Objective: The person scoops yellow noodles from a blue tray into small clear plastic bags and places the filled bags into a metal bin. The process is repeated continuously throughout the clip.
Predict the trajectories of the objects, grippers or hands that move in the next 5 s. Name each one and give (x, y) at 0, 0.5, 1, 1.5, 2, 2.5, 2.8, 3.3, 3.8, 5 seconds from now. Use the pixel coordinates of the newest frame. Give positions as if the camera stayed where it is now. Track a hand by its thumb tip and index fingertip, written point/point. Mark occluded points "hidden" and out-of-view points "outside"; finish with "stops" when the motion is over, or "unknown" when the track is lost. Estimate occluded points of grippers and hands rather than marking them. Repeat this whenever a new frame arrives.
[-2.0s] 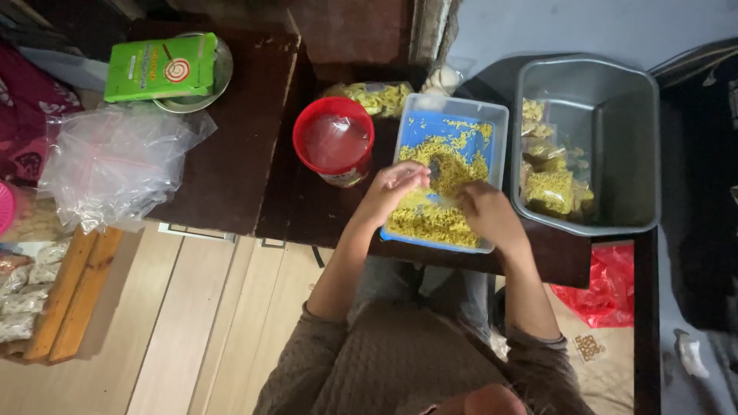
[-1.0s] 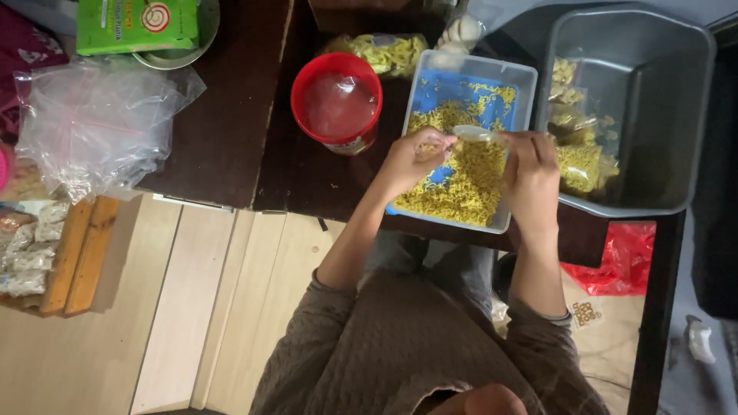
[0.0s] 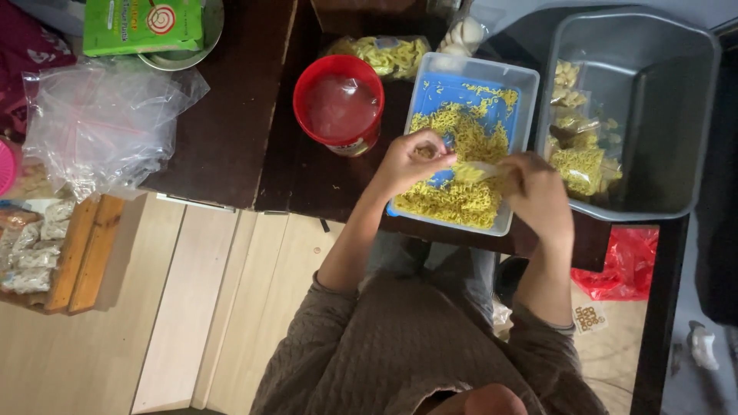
clear plastic spoon: (479, 171) (480, 152) (481, 151) (483, 157) (485, 163) (474, 156) (478, 143) (487, 147) (497, 151) (469, 154)
small clear noodle bag: (428, 154) (449, 166) (437, 164) (427, 167) (433, 163) (448, 169) (442, 165) (424, 162) (436, 164) (436, 176)
left hand: (453, 164)/(445, 158) (478, 179)/(465, 153) (452, 161)/(451, 153) (430, 133)/(440, 145) (458, 183)/(452, 170) (472, 187)/(469, 173) (466, 176)/(464, 167) (436, 146)/(430, 138) (464, 173)/(459, 162) (458, 168)/(467, 163)
right hand: (508, 176)/(494, 168) (524, 157)/(500, 147) (510, 154)/(495, 153) (461, 190)/(448, 177) (510, 164)/(498, 161) (514, 166)/(491, 155) (521, 155)/(504, 144) (457, 185)/(450, 183) (537, 160)/(517, 151) (508, 166)/(490, 154)

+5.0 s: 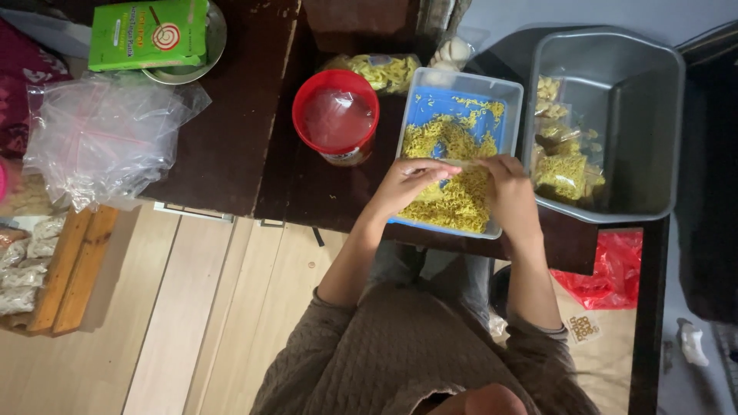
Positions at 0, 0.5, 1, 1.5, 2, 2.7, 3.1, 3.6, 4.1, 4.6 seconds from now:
clear plastic spoon: (459, 163) (457, 173) (456, 184) (465, 173) (466, 158) (472, 162) stops
small clear noodle bag: (428, 182) (428, 186) (414, 178) (440, 189) (430, 182) (443, 185) (444, 187) (444, 191) (446, 194) (449, 195)
left hand: (449, 175)/(457, 170) (438, 167)/(448, 161) (433, 180)/(430, 167) (462, 208)/(459, 195) (455, 197)/(452, 186) (467, 192)/(463, 155) (445, 177)/(448, 169) (445, 175)/(452, 171) (450, 185)/(453, 181) (447, 183)/(450, 181)
right hand: (495, 173)/(478, 162) (460, 207)/(448, 200) (476, 183)/(471, 180) (510, 178)/(484, 171) (513, 172)/(494, 163) (454, 187)/(448, 177) (460, 180)/(452, 175) (455, 186)/(453, 179) (454, 188)/(453, 187) (461, 187)/(462, 184)

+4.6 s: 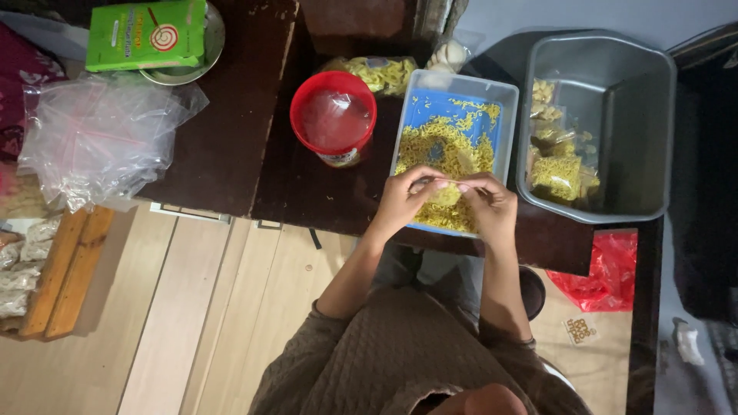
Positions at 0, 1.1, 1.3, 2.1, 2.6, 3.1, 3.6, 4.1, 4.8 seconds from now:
small clear noodle bag: (445, 194) (446, 199) (446, 197) (558, 171) (578, 162) stops
left hand: (444, 182)/(446, 180) (443, 187)/(441, 187) (441, 184)/(437, 184) (439, 180)/(441, 167) (442, 181)/(445, 169) (434, 177)/(434, 163) (342, 116)/(339, 104) (336, 127)/(334, 86) (314, 112)/(319, 82)
right hand: (457, 186)/(458, 183) (453, 190)/(455, 188) (457, 188)/(456, 185) (584, 179)/(577, 177) (567, 184)/(561, 183) (540, 161)/(531, 150) (479, 177)/(476, 169) stops

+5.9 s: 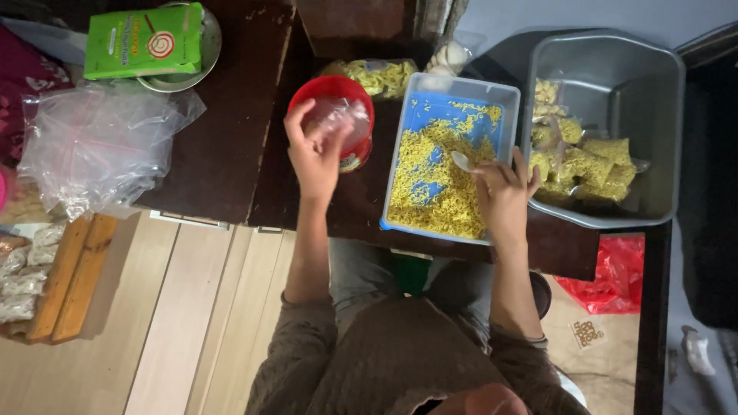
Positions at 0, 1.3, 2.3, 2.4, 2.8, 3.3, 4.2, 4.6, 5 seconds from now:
clear plastic spoon: (465, 164) (456, 181) (449, 192) (450, 190) (454, 179) (454, 166) (466, 166) stops
small clear noodle bag: (336, 121) (435, 178) (386, 172) (384, 172) (401, 175) (442, 174) (382, 166) (415, 179) (435, 176)
left hand: (349, 125)/(312, 100) (444, 184)/(438, 155) (405, 178)/(403, 152) (407, 176)/(401, 150) (418, 177)/(413, 162) (465, 181)/(456, 158) (409, 172)/(400, 151) (438, 190)/(431, 174) (455, 186)/(450, 172)
right hand: (479, 176)/(473, 174) (462, 185)/(462, 185) (464, 185)/(463, 184) (454, 190)/(452, 185) (468, 176)/(464, 171) (476, 170)/(469, 170) (452, 181)/(445, 178) (500, 165)/(490, 161) (493, 170)/(483, 165)

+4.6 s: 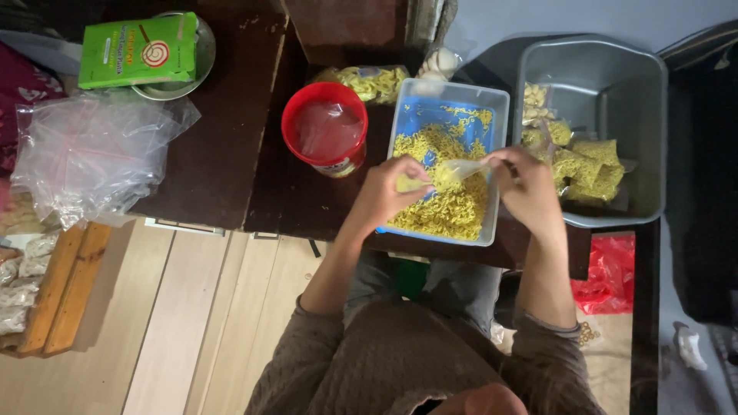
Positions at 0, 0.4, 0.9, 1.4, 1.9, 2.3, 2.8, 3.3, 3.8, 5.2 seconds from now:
clear plastic spoon: (464, 168) (457, 167) (454, 175) (452, 181) (461, 168) (461, 156) (456, 172) (452, 185) (456, 173) (454, 181)
small clear noodle bag: (409, 182) (429, 179) (373, 170) (398, 176) (437, 181) (420, 178) (385, 175) (404, 181) (434, 187) (405, 184)
left hand: (433, 193)/(425, 176) (449, 189)/(444, 175) (401, 172)/(392, 156) (416, 183)/(409, 165) (455, 190)/(449, 162) (444, 183)/(438, 169) (398, 158)/(394, 146) (430, 186)/(419, 176) (460, 200)/(446, 174) (434, 191)/(425, 178)
right hand: (493, 166)/(483, 163) (486, 172)/(476, 167) (440, 204)/(434, 199) (467, 181)/(459, 179) (505, 166)/(489, 164) (499, 163)/(488, 160) (440, 208)/(434, 202) (471, 188)/(460, 182) (497, 171)/(480, 170) (480, 183)/(469, 182)

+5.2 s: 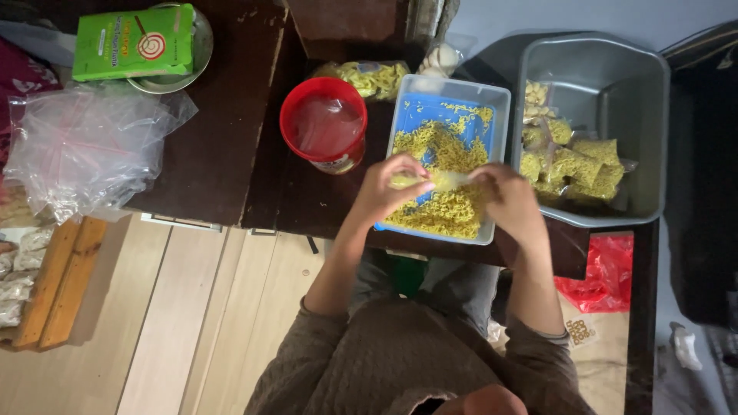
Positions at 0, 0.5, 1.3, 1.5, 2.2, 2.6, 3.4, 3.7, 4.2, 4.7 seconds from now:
clear plastic spoon: (453, 179) (457, 172) (439, 187) (436, 190) (466, 165) (461, 156) (432, 191) (469, 166) (456, 171) (431, 189)
small clear noodle bag: (405, 181) (434, 184) (363, 166) (377, 169) (438, 181) (423, 183) (383, 173) (417, 181) (435, 186) (393, 178)
left hand: (433, 188)/(425, 175) (459, 196)/(457, 179) (391, 167)/(379, 154) (402, 171)/(394, 160) (458, 195)/(449, 175) (447, 193)/(442, 176) (403, 162)/(395, 147) (442, 193)/(438, 174) (456, 199)/(451, 180) (407, 167)/(400, 152)
right hand: (480, 181)/(469, 180) (496, 175)/(482, 171) (441, 201)/(432, 197) (449, 189)/(446, 190) (507, 170)/(490, 167) (506, 166)/(490, 158) (445, 189)/(442, 188) (507, 170)/(490, 166) (492, 175)/(473, 170) (456, 195)/(449, 189)

